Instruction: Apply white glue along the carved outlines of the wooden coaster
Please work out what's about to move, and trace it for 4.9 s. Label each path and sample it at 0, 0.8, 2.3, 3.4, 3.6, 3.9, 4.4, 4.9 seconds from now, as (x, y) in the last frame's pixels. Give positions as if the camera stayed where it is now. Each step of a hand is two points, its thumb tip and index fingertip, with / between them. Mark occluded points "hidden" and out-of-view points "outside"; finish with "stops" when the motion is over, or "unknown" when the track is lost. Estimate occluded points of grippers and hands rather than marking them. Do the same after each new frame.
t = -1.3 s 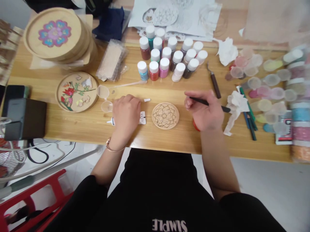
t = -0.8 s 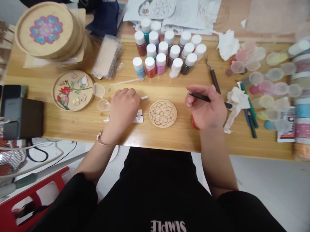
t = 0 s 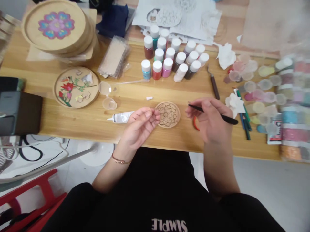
black tweezers: (213, 113) (177, 140) (185, 111) (184, 109) (182, 109) stops
left hand: (155, 112)/(152, 115) (154, 126)/(152, 125) (157, 131)/(160, 126) (159, 132)/(163, 123) (158, 131)/(163, 123) stops
right hand: (202, 98)/(193, 104) (164, 137)/(164, 128) (172, 114)/(170, 112) (175, 117)/(171, 114) (173, 116)/(170, 115) (173, 116)/(170, 115) (175, 117)/(170, 114) (174, 114)/(171, 115)

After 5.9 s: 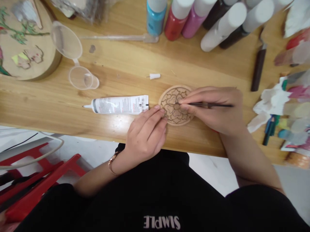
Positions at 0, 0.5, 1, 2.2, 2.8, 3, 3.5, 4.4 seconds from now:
black tweezers: (205, 104) (203, 105) (203, 105) (209, 104) (207, 104) (206, 105) (205, 107) (203, 115)
left hand: (163, 126)/(168, 120) (164, 128)/(169, 118) (174, 135)/(171, 118) (184, 140)/(172, 106) (184, 140)/(171, 106) (183, 139)/(171, 106) (183, 138)/(170, 106) (183, 139)/(167, 105)
right hand: (180, 107)/(178, 106) (180, 108)/(179, 108) (181, 106)/(178, 108) (183, 107)/(182, 109) (184, 106)/(181, 110) (182, 107)/(180, 110) (184, 108)/(181, 109) (183, 112)/(176, 107)

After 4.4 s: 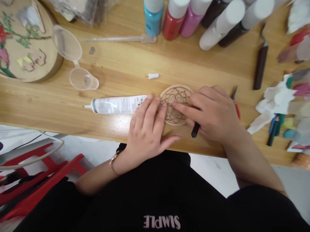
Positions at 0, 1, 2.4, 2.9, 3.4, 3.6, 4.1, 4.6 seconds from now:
black tweezers: (202, 115) (200, 115) (220, 106) (244, 108) (230, 97) (227, 100) stops
small round wooden coaster with flower outline: (177, 105) (177, 105) (177, 105) (177, 105) (177, 106) (177, 116) (180, 123) (180, 123)
left hand: (182, 139)/(166, 104) (182, 138)/(168, 106) (182, 140)/(173, 107) (183, 143)/(168, 105) (175, 131)/(167, 110) (176, 134)/(169, 115) (180, 148)/(183, 122) (178, 146)/(183, 124)
right hand: (182, 112)/(176, 106) (182, 111)/(174, 106) (205, 93)/(185, 93) (227, 90)/(208, 79) (232, 85)/(204, 86) (231, 87)/(198, 92) (237, 87)/(197, 96) (234, 86)/(197, 96)

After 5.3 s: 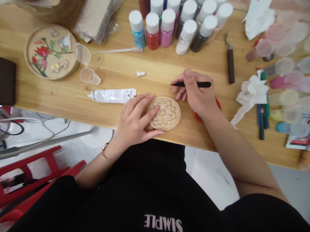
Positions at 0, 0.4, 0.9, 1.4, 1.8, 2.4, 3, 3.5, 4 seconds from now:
small round wooden coaster with flower outline: (165, 113) (165, 113) (165, 113) (165, 113) (165, 113) (165, 113) (163, 102) stops
left hand: (164, 133)/(162, 108) (164, 135)/(164, 109) (164, 134)/(163, 110) (163, 135)/(162, 112) (165, 135)/(163, 109) (165, 132)/(160, 103) (167, 121)/(155, 90) (110, 103)/(105, 86) (106, 100)/(110, 91)
right hand: (187, 68)/(172, 86) (188, 69)/(172, 87) (185, 70)/(172, 85) (187, 68)/(172, 86) (186, 68)/(172, 86) (185, 69)/(173, 86) (182, 80)/(176, 74) (192, 83)/(177, 79) (191, 80)/(176, 80)

